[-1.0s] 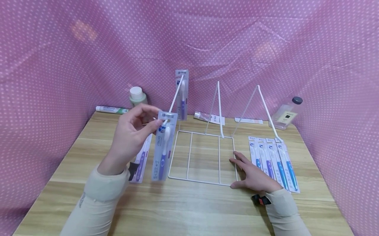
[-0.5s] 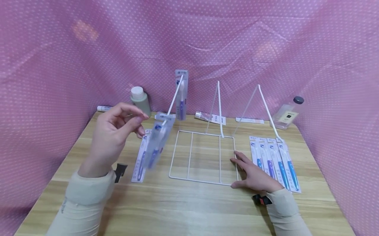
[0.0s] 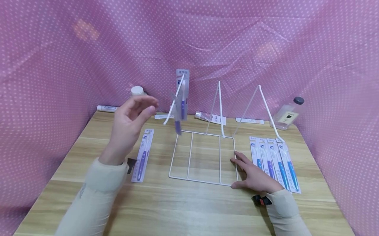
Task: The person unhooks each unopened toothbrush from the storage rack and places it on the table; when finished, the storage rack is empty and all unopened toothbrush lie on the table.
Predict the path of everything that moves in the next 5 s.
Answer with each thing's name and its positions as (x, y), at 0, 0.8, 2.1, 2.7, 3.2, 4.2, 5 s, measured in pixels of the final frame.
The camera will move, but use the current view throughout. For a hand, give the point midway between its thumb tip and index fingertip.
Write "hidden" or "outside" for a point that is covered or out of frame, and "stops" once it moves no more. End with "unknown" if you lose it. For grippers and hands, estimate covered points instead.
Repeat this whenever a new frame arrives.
packaged purple toothbrush: (178, 115) (175, 119) (151, 150) (126, 142) (126, 150) (131, 154) (131, 157)
left hand: (152, 104) (167, 97) (145, 119) (124, 109) (126, 123) (134, 127) (140, 112)

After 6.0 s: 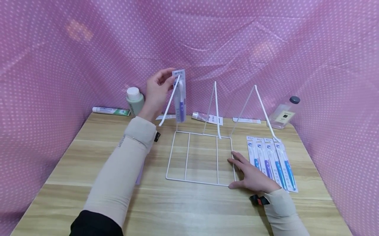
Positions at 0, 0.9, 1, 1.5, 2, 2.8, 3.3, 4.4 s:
packaged purple toothbrush: (180, 96) (177, 105) (177, 108) (172, 126) (164, 140) (139, 145) (113, 140) (117, 153)
left hand: (172, 74) (169, 82) (168, 85) (164, 99) (158, 113) (128, 112) (113, 104) (120, 128)

